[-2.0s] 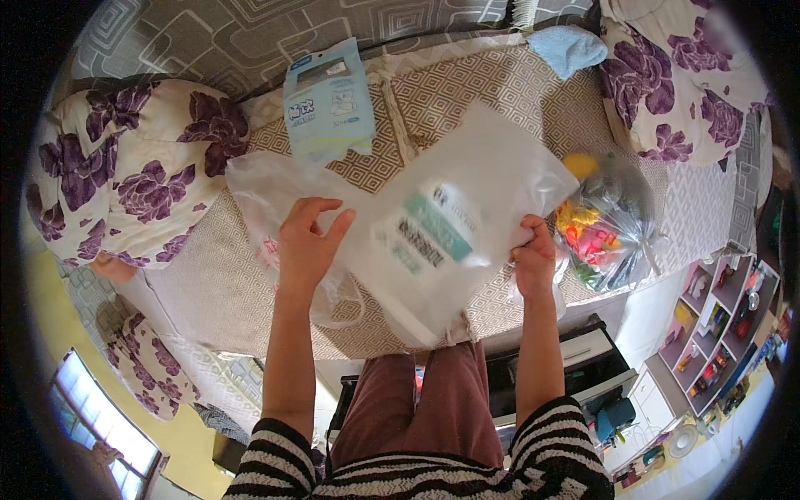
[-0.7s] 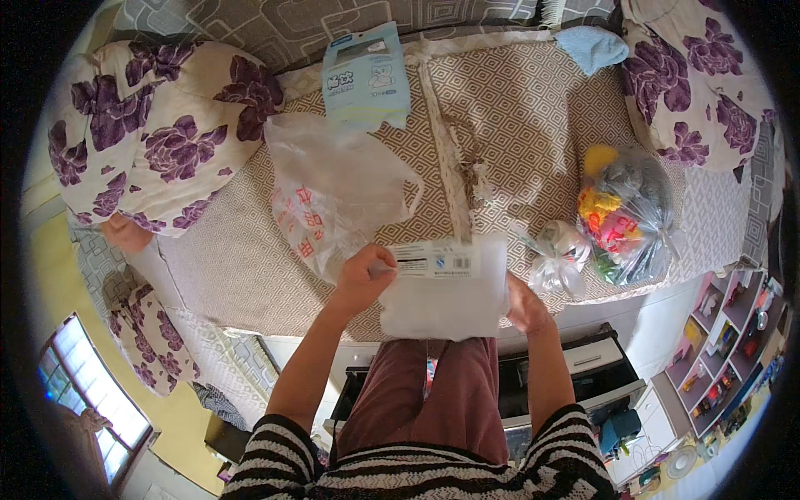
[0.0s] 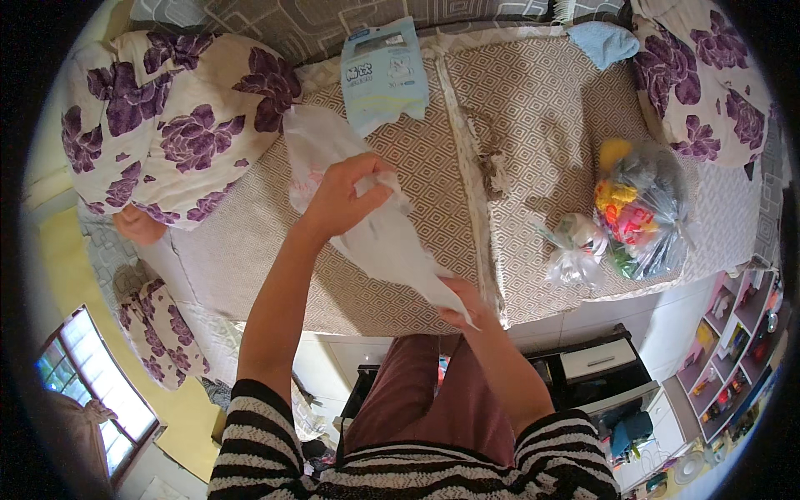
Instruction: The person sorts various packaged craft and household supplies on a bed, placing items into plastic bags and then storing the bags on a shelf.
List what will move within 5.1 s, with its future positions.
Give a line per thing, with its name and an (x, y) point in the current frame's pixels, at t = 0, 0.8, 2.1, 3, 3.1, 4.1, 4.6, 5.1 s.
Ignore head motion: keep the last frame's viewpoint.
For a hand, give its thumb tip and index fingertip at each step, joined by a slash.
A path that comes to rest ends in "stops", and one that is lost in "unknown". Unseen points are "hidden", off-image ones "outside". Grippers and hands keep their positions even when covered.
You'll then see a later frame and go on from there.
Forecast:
frosted pouch with green label: (406, 262) (359, 218) (321, 184) (350, 203) (351, 204) hidden hidden hidden
white plastic bag with red print: (328, 162) (345, 217) (286, 178) (332, 210) (333, 211) (339, 225) (407, 227) (458, 223)
light blue package with window: (384, 77) (384, 77) (521, 69) (457, 181) (458, 182) (480, 224) (445, 276) (491, 251)
left hand: (379, 191)/(385, 177) (386, 341)/(392, 314) (263, 245)/(261, 202) (359, 233)/(326, 203) (362, 234)/(330, 204) (351, 245)/(348, 211) (398, 269)/(397, 251) (436, 256)/(431, 255)
right hand: (436, 272)/(423, 268) (375, 230)/(388, 224) (501, 120)/(532, 99) (435, 219)/(450, 209) (435, 220)/(449, 209) (482, 262)/(512, 243) (475, 305)/(491, 268) (574, 256)/(588, 231)

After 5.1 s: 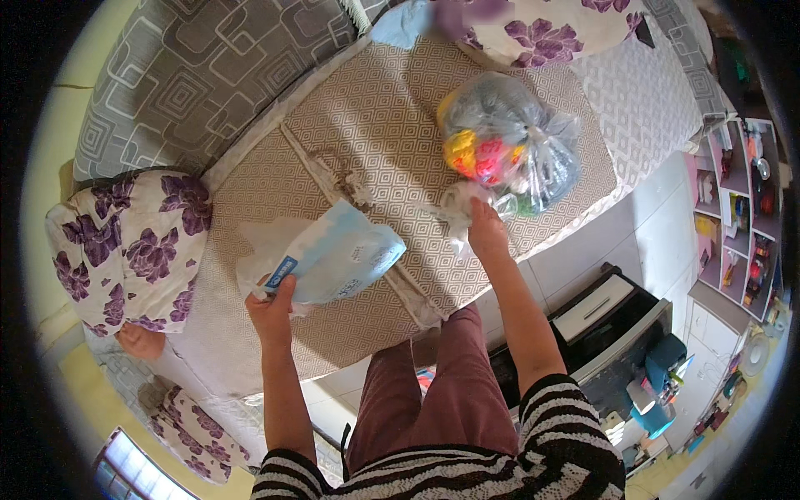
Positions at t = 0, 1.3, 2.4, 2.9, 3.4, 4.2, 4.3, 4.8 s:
white plastic bag with red print: (269, 247) (528, 201) (726, 184) (745, 192) (753, 181) (752, 145) (749, 139) (725, 82)
light blue package with window: (335, 256) (561, 254) (722, 213) (741, 218) (752, 208) (757, 176) (755, 168) (732, 106)
small knotted clear bag of white items: (465, 210) (600, 311) (716, 270) (730, 266) (743, 250) (748, 214) (748, 205) (739, 150)
large clear bag of colorful yarn: (506, 144) (618, 277) (711, 263) (723, 261) (739, 249) (746, 201) (745, 190) (729, 130)
left hand: (291, 278)/(288, 278) (531, 245)/(527, 235) (725, 196)/(723, 195) (745, 202)/(742, 200) (753, 194)/(751, 193) (756, 169)/(753, 167) (754, 160)/(751, 159) (731, 96)/(727, 93)
right hand: (471, 224)/(471, 195) (608, 324)/(614, 316) (708, 286)/(714, 280) (721, 280)/(726, 274) (738, 266)/(741, 260) (748, 223)/(749, 219) (748, 212)/(749, 209) (738, 155)/(739, 149)

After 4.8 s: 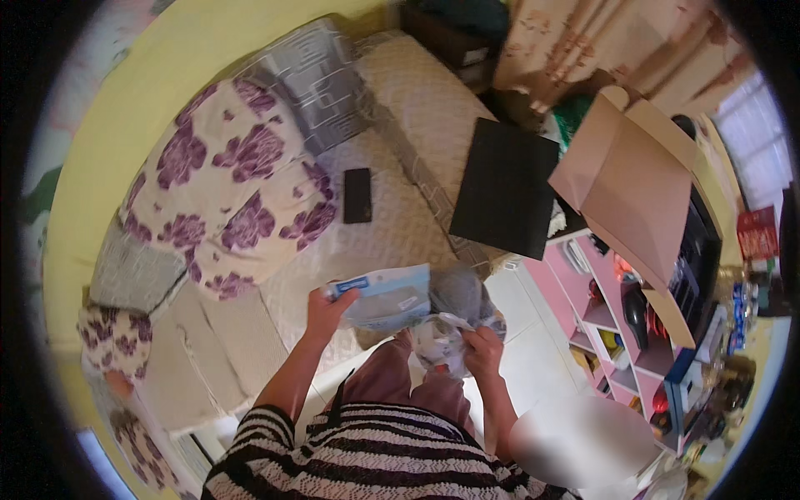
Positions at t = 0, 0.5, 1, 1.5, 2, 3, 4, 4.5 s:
white plastic bag with red print: (344, 278) (391, 258) (512, 335) (573, 361) (595, 376) (601, 380) (592, 388) (592, 384)
light blue package with window: (385, 297) (417, 293) (513, 364) (563, 389) (584, 399) (591, 393) (583, 403) (582, 402)
small knotted clear bag of white items: (440, 344) (457, 348) (518, 407) (548, 425) (564, 429) (579, 421) (633, 408) (635, 379)
large clear bag of colorful yarn: (462, 302) (492, 323) (546, 394) (569, 418) (582, 424) (592, 414) (619, 411) (631, 396)
left hand: (357, 293)/(354, 290) (386, 279)/(384, 272) (501, 351)/(498, 346) (561, 378)/(557, 376) (585, 390)/(584, 385) (594, 385)/(596, 380) (586, 390)/(588, 387) (584, 391)/(586, 388)
right hand: (468, 342)/(464, 335) (474, 355)/(475, 349) (521, 417)/(525, 413) (547, 437)/(553, 433) (563, 440)/(569, 436) (579, 428)/(583, 425) (635, 405)/(637, 405) (639, 375)/(643, 373)

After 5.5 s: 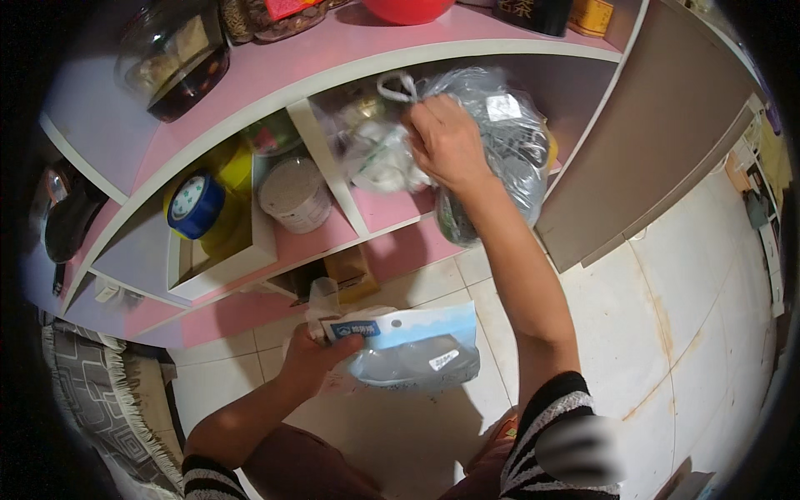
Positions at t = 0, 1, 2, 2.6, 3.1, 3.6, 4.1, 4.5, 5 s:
white plastic bag with red print: (338, 312) (394, 292) (405, 306) (422, 262) (397, 294) (369, 320) (370, 310) (387, 321) (398, 304)
light blue package with window: (406, 347) (452, 249) (477, 282) (468, 214) (448, 219) (445, 226) (419, 137) (392, 108) (388, 99)
large clear bag of colorful yarn: (494, 144) (510, 130) (491, 143) (468, 116) (474, 111) (501, 143) stops
left hand: (359, 340)/(359, 327) (410, 203)/(401, 176) (435, 232)/(444, 221) (404, 181)/(409, 174) (385, 191)/(381, 179) (331, 197)/(353, 188) (337, 230)/(348, 219) (378, 259)/(380, 244) (389, 174)/(407, 173)
right hand: (415, 131)/(414, 118) (477, 154)/(485, 104) (499, 63)/(494, 53) (460, 117)/(478, 72) (497, 130)/(520, 98) (505, 234)/(481, 205) (487, 113)/(487, 125) (446, 81)/(448, 83) (451, 300)/(418, 195)

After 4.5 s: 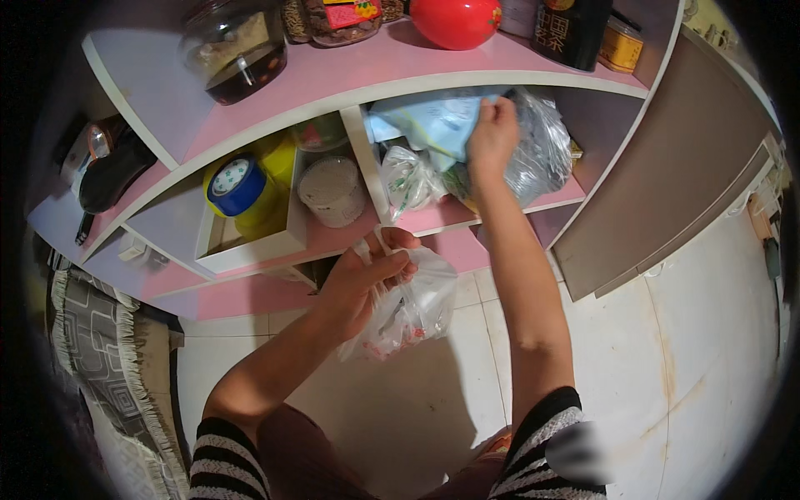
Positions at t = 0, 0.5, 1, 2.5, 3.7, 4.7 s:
white plastic bag with red print: (402, 306) (414, 290) (449, 332) (555, 114) (532, 111) (532, 111)
left hand: (402, 254)/(405, 242) (422, 179)/(438, 181) (482, 255)/(480, 276) (503, 132)/(543, 99) (460, 230)/(499, 196) (352, 372)/(348, 337)
right hand: (483, 104)/(485, 105) (462, 303)/(446, 203) (440, 270)/(432, 247) (526, 159)/(564, 112) (550, 174)/(558, 140) (344, 327)/(330, 320)

